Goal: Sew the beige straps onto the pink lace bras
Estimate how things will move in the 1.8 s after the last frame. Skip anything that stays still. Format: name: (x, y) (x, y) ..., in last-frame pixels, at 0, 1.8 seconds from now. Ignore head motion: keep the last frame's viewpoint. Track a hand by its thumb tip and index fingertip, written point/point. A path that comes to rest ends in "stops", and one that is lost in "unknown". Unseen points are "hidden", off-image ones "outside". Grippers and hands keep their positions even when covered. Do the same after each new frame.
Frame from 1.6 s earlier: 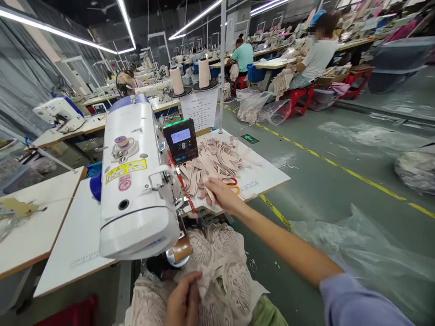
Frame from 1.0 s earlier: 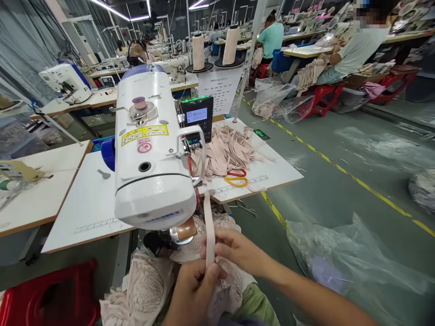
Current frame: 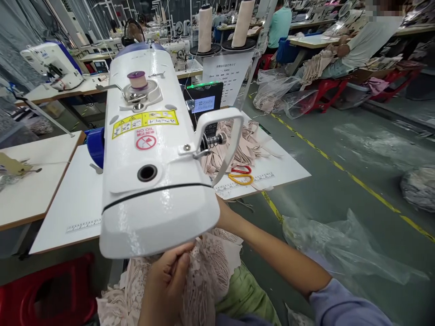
pink lace bra: (207, 267) (214, 253)

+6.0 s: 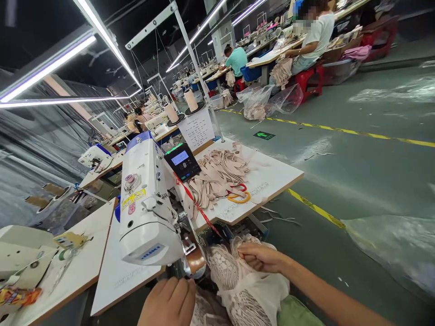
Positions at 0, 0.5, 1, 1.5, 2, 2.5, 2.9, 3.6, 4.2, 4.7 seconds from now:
pink lace bra: (246, 283) (241, 273) stops
thread snips on a red ribbon: hidden hidden hidden (210, 283) (226, 268) (207, 254) (196, 254) (222, 279) (262, 255) hidden

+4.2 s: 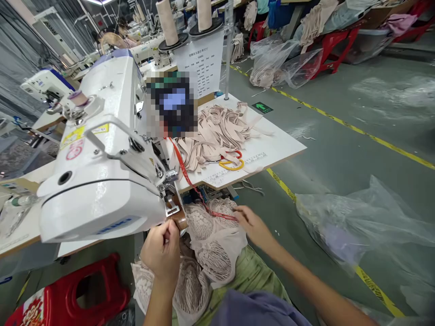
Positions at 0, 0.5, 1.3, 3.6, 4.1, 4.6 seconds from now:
pink lace bra: (216, 240) (216, 240) (216, 240) hidden (204, 235) (208, 245)
beige strap: hidden hidden hidden (226, 167) (222, 243) (202, 251)
left hand: (171, 222)/(174, 232) (167, 218)/(171, 233) (167, 215)/(163, 221) unknown
right hand: (235, 214)/(232, 213) (246, 223)/(244, 216) (177, 214)/(166, 213) (225, 176)/(223, 161) (211, 237)/(202, 245) unknown

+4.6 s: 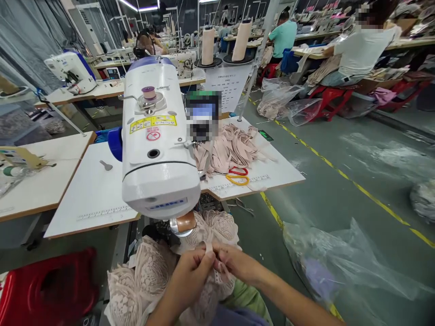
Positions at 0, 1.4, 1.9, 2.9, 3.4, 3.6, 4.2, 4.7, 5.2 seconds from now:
pink lace bra: (212, 249) (204, 248) (205, 257) (210, 248) (211, 248) (210, 245) (204, 241) stops
left hand: (214, 250)/(225, 274) (185, 235)/(189, 219) (188, 238)/(192, 227) (185, 226)/(188, 219) (185, 228)/(187, 221) (185, 228)/(187, 220) (178, 235)/(182, 227) (175, 236)/(176, 229) (176, 235)/(176, 228)

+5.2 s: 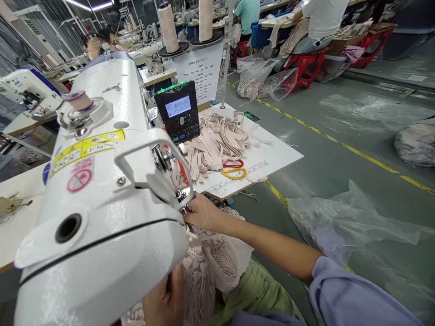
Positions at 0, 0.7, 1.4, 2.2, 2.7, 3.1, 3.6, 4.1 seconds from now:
pink lace bra: (211, 261) (213, 266) (215, 262) (206, 266) (207, 267) (206, 269) (224, 289) (231, 321)
beige strap: hidden hidden hidden hidden hidden hidden (204, 258) (210, 287)
left hand: (177, 267)/(176, 254) (176, 260)/(178, 244) (178, 260)/(180, 244) (164, 265)/(163, 257) (171, 260)/(170, 261) (171, 259)/(173, 265) (208, 292)/(206, 287) (207, 298)/(216, 296)
right hand: (181, 214)/(174, 212) (178, 212)/(173, 215) (178, 211)/(167, 210) (178, 210)/(173, 210) (181, 211)/(176, 213) (185, 213)/(182, 215) (204, 248)/(207, 249) (218, 290)/(213, 278)

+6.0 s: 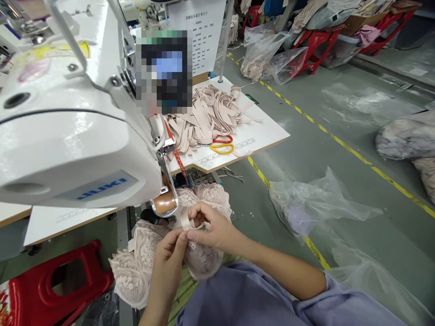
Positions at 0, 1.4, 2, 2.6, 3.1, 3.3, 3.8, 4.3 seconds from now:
pink lace bra: (204, 243) (201, 223) (205, 218) (197, 232) (198, 220) (200, 221) (196, 223) (198, 225)
beige strap: (185, 217) (241, 194) (193, 233) (197, 217) (205, 209) (203, 210) (199, 216) (180, 238)
left hand: (187, 232)/(193, 225) (168, 239)/(169, 239) (188, 238)/(191, 229) (179, 241)/(185, 237) (181, 247)/(185, 247) (180, 244)/(182, 249) (179, 242)/(184, 243) (173, 238)/(181, 236)
right hand: (189, 234)/(191, 222) (278, 151)/(277, 159) (196, 235)/(205, 245) (195, 227)/(196, 228) (189, 261)/(190, 263) (188, 256)/(192, 261) (181, 258)/(186, 268) (179, 243)/(175, 247)

